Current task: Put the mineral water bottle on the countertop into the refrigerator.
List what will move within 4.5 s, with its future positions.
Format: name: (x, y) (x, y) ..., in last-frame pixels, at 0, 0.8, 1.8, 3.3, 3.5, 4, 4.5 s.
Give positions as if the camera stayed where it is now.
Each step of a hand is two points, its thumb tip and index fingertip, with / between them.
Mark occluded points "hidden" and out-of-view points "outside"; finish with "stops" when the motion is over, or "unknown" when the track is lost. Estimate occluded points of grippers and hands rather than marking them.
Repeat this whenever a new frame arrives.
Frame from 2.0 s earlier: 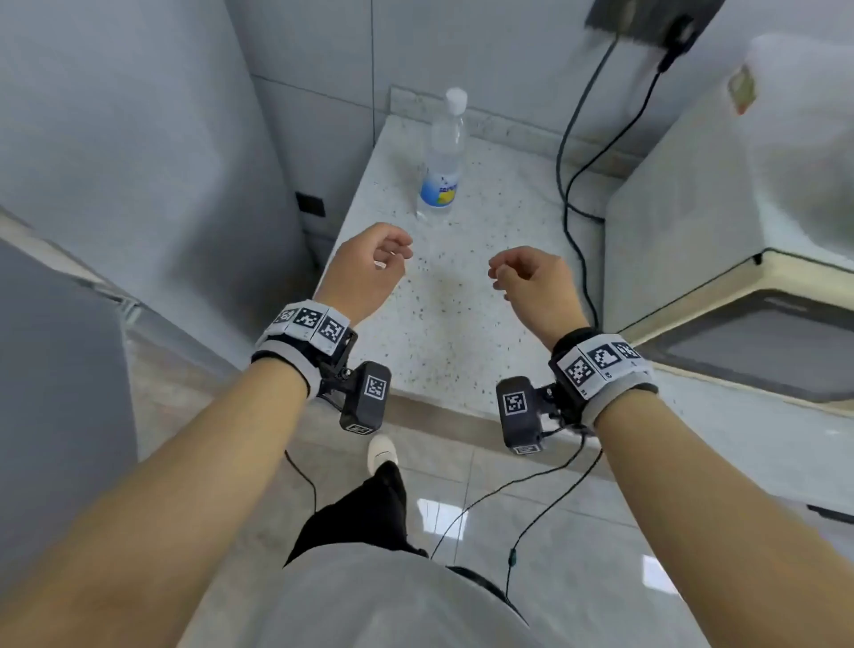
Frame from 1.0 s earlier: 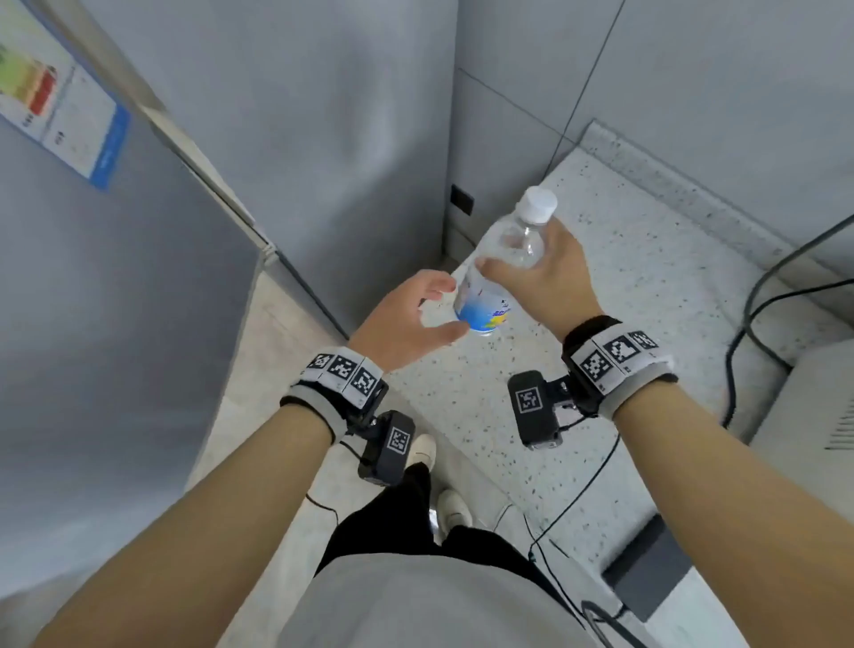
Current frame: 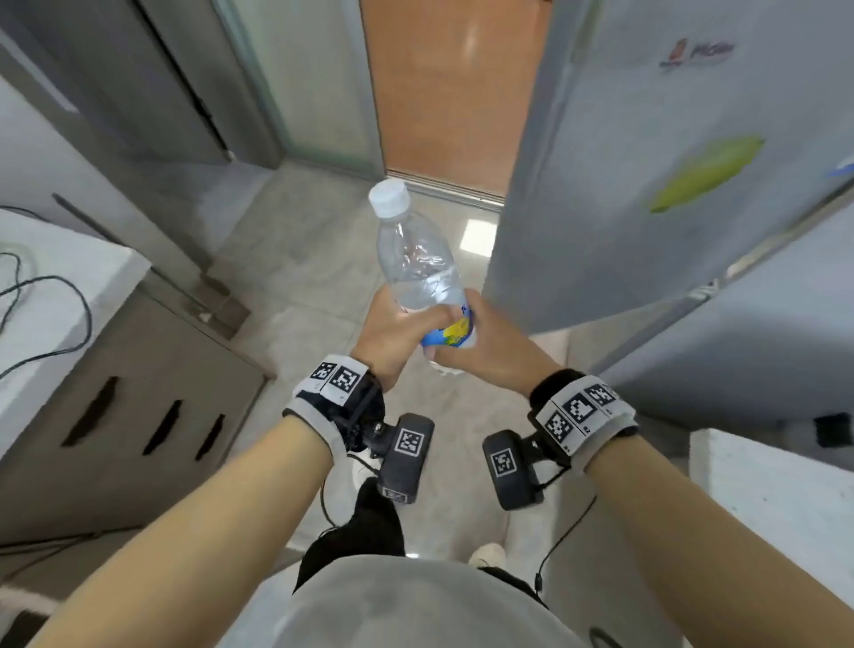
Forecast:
clear water bottle with blue label: (424, 278) (322, 123) outside outside outside outside outside
left hand: (460, 317)/(455, 286) (319, 107)/(320, 101) outside outside outside outside outside
right hand: (426, 352)/(435, 308) (329, 174)/(340, 156) (567, 17)/(586, 14) outside outside outside outside

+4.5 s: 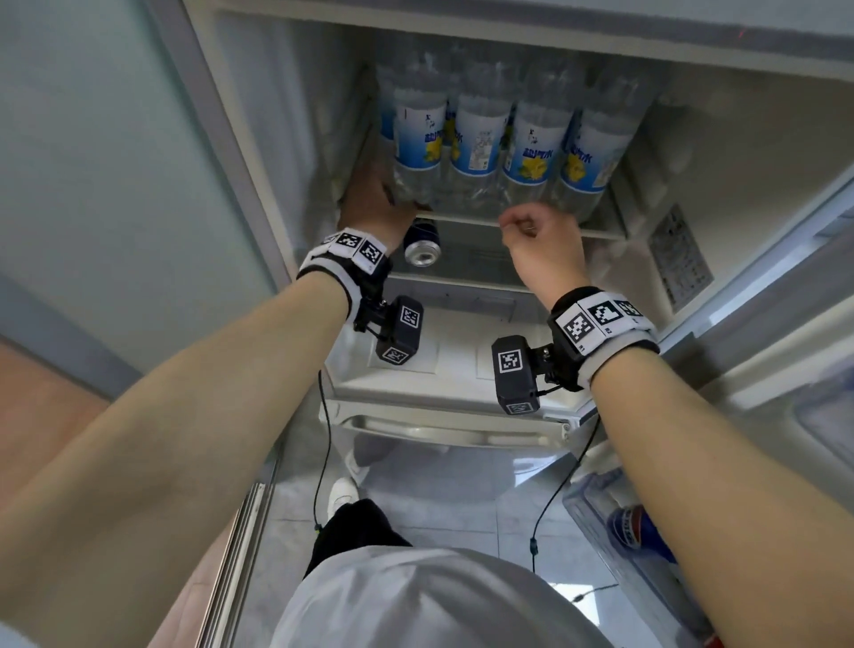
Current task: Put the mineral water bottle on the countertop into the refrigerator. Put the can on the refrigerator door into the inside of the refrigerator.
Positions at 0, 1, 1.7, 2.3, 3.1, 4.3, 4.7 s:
left hand: (426, 201)/(406, 180) (401, 311)/(404, 294) (396, 315)/(394, 271) (395, 304)/(396, 273) (395, 307)/(398, 276) (389, 314)/(397, 277) (388, 319)/(396, 276)
right hand: (509, 225)/(498, 219) (471, 277)/(461, 277) (411, 230)/(434, 227) (411, 261)/(433, 250) (411, 246)/(432, 225) stops

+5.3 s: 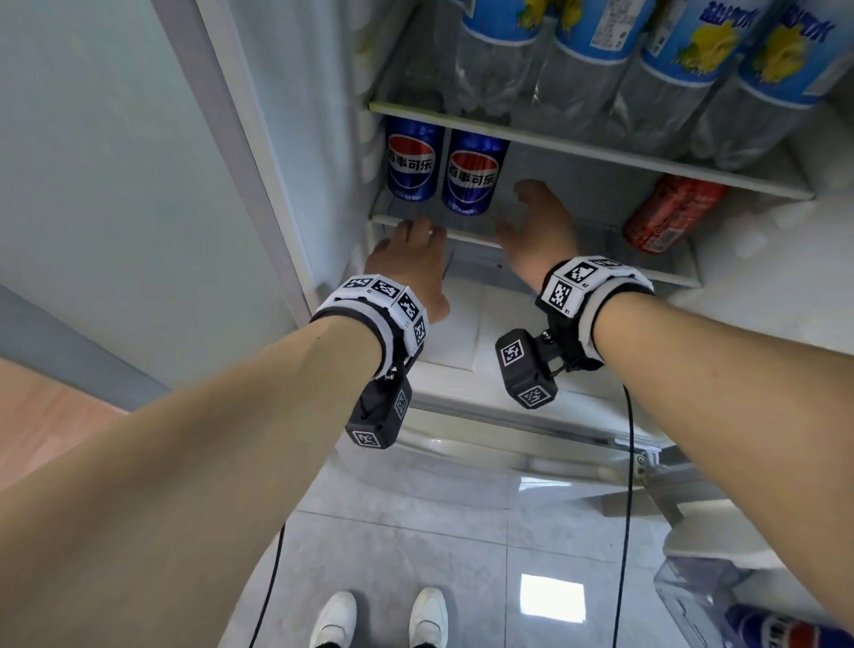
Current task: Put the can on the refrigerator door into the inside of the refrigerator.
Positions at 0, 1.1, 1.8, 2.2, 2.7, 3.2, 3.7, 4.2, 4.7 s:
blue Pepsi can: (787, 631) (787, 631) (787, 631) (809, 639) outside outside (548, 476) (528, 255) (548, 204)
red and silver Coca-Cola can: hidden outside outside outside outside outside outside (700, 332) (668, 223)
left hand: (429, 300)/(439, 231) outside outside outside outside outside (659, 542)/(550, 452) (573, 274)/(523, 230) (578, 215)/(552, 199)
right hand: (504, 216)/(518, 185) outside outside outside outside outside outside/(852, 598) (627, 342)/(708, 280) (614, 252)/(683, 206)

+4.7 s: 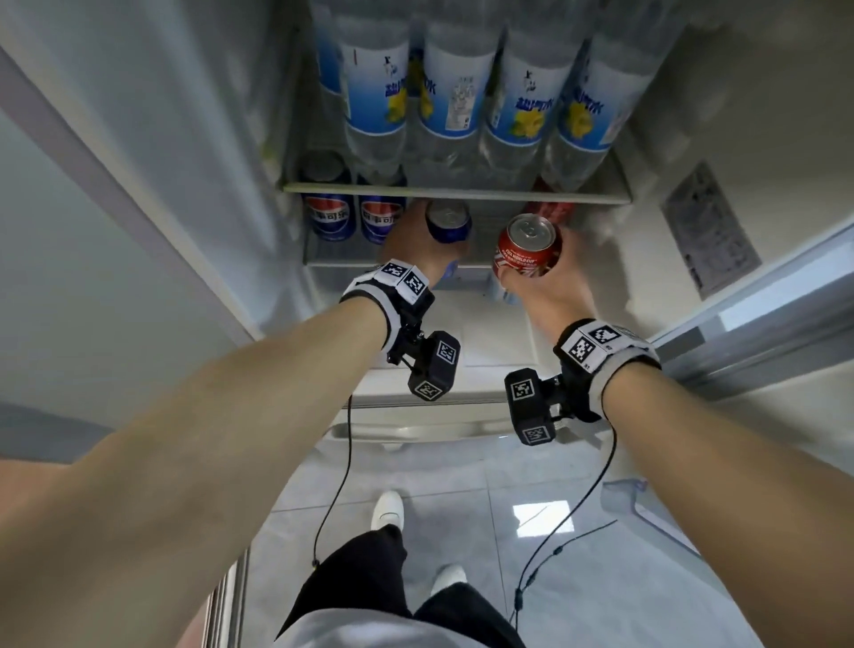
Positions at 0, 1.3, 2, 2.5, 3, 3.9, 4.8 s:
blue Pepsi can: (447, 234) (440, 218) stops
red and silver Coca-Cola can: (524, 255) (527, 245) (516, 246) (512, 245) (490, 229) (491, 219) (488, 219)
left hand: (468, 246)/(450, 229) (449, 247)/(428, 225) (454, 233)/(423, 209) (439, 246)/(421, 230) (484, 285)/(473, 242) (475, 272)/(481, 226) (461, 286)/(479, 252)
right hand: (498, 273)/(541, 227) (506, 255)/(544, 216) (494, 262)/(526, 217) (494, 261)/(524, 220) (475, 237)/(509, 196) (485, 230)/(494, 220) (514, 228)/(556, 198)

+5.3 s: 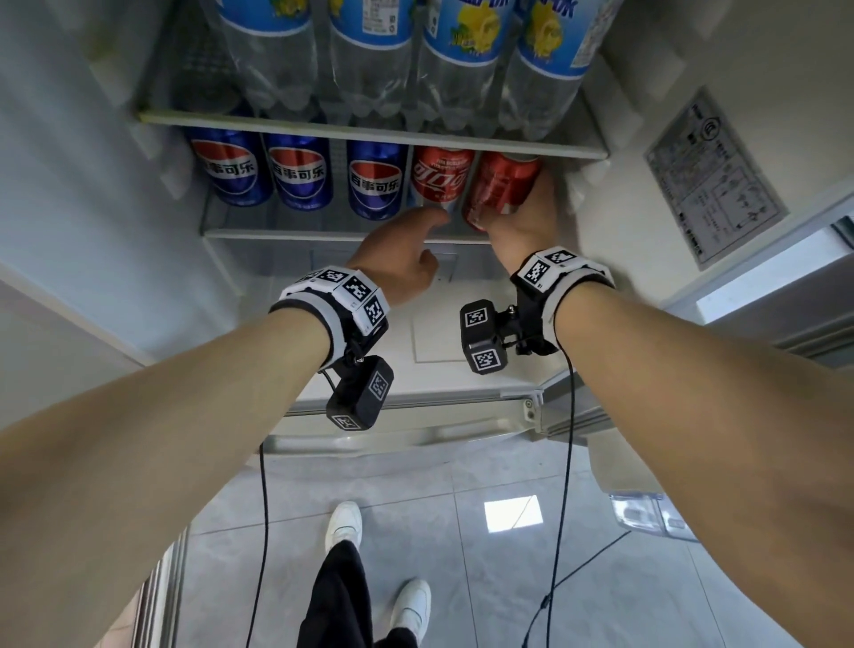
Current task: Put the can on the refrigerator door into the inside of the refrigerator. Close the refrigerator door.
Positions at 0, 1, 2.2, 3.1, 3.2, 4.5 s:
left hand: (430, 250)/(445, 213) (436, 244)/(455, 205) (390, 263)/(412, 219) (350, 543)/(421, 455) (359, 626)/(439, 518) outside
right hand: (466, 206)/(513, 168) (474, 210)/(511, 177) (490, 225)/(487, 221) (629, 394)/(599, 397) (699, 458)/(655, 445) outside

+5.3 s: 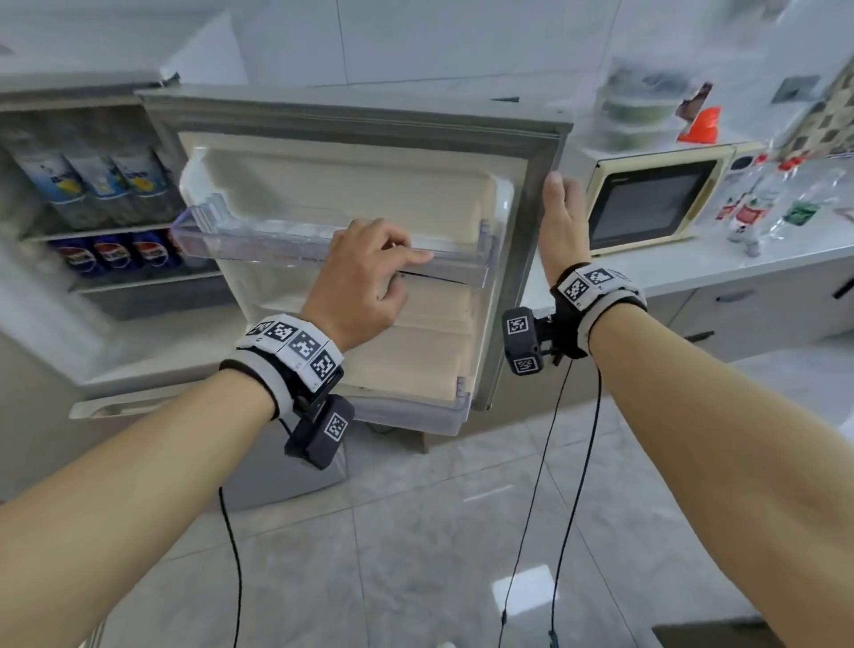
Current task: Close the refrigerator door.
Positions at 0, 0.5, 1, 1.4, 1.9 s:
grey refrigerator door: (367, 254) (322, 327) (154, 364) (141, 309) (158, 264)
left hand: (396, 277)/(425, 259) (140, 418)/(169, 393) outside outside outside
right hand: (553, 180)/(542, 189) (370, 364)/(408, 375) outside outside outside

